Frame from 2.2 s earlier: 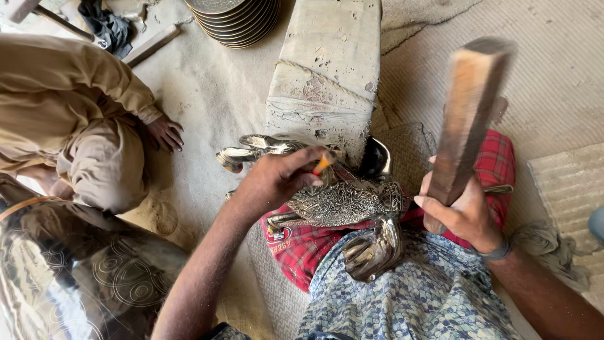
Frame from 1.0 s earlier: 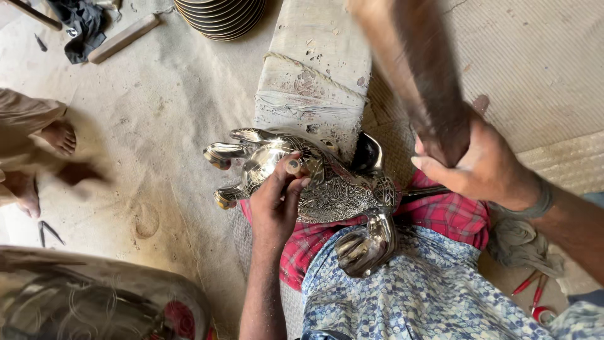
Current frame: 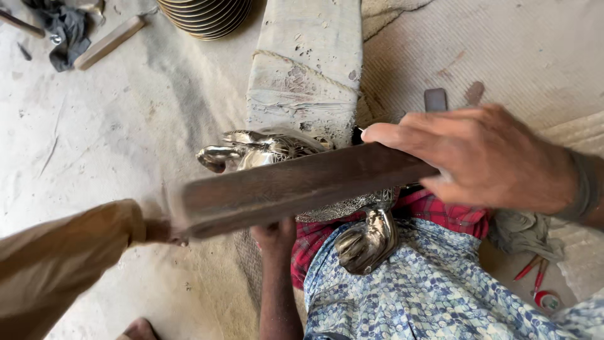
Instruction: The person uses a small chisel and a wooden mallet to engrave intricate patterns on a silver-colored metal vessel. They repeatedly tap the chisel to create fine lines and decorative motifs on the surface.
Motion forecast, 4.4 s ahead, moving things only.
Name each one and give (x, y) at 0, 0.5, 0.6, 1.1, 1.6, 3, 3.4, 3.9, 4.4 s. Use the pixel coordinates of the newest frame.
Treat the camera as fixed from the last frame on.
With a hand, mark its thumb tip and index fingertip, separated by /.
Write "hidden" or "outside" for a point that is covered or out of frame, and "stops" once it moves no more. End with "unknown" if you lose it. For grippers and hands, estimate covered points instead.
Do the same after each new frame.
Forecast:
long wooden mallet stick: (326, 181) (373, 140) (377, 138) (347, 126) (339, 121) (382, 102) (369, 107) (391, 79) (365, 158)
small orange-handled chisel: (291, 159) (288, 153) (291, 153) (287, 163) (281, 162) (323, 146) (316, 146) (320, 143) (321, 141)
left hand: (288, 193)/(283, 196) (301, 166)/(283, 141) (302, 167)/(286, 139) (301, 173)/(283, 147) (299, 172)/(281, 149) (327, 159)/(322, 127) (322, 159)/(314, 128) (324, 162)/(318, 132) (322, 157)/(318, 128)
right hand: (414, 177)/(363, 129) (431, 168)/(413, 122) (440, 156)/(417, 120) (427, 128)/(394, 93) (417, 131)/(394, 93) (419, 147)/(416, 111) (417, 154)/(413, 107) (417, 155)/(415, 113) (403, 192)/(399, 153)

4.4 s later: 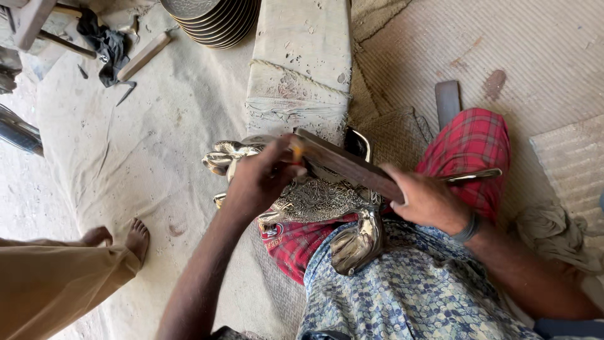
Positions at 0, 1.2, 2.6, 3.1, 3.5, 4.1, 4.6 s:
long wooden mallet stick: (351, 167) (361, 170) (411, 166) (445, 158) (360, 176) (386, 142) (428, 141)
small orange-handled chisel: (296, 155) (328, 175) (333, 185) (329, 188) (303, 159) (323, 158) (327, 154)
left hand: (298, 170)/(293, 143) (317, 184)/(334, 165) (322, 196)/(343, 179) (318, 199)/(333, 181) (306, 171)/(301, 144) (319, 167)/(330, 146) (319, 166)/(331, 146)
right hand: (391, 200)/(384, 160) (385, 214)/(392, 187) (389, 218)/(401, 198) (390, 218)/(401, 198) (401, 216)/(400, 176) (402, 194)/(410, 162) (397, 201)/(405, 180)

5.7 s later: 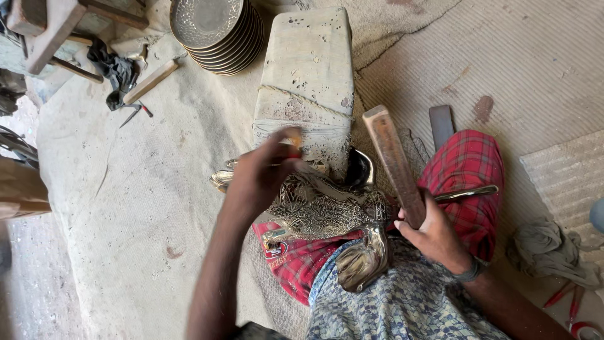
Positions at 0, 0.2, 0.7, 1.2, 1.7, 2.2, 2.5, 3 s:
long wooden mallet stick: (395, 165) (362, 182) (327, 131) (317, 135) (319, 140) (328, 76) (329, 139) (340, 138)
small orange-handled chisel: (294, 146) (270, 172) (278, 172) (279, 170) (282, 171) (286, 166) (288, 169) (290, 169)
left hand: (301, 165)/(301, 137) (289, 176)/(263, 155) (291, 179)/(272, 162) (293, 178)/(277, 170) (293, 177)/(275, 159) (297, 178)/(281, 155) (299, 180)/(286, 163) (299, 179)/(284, 151)
right hand: (397, 224)/(402, 196) (405, 215)/(402, 174) (400, 149)/(372, 103) (406, 145)/(365, 110) (399, 148)/(363, 109) (387, 144)/(369, 105) (400, 144)/(370, 112) (400, 147)/(377, 110)

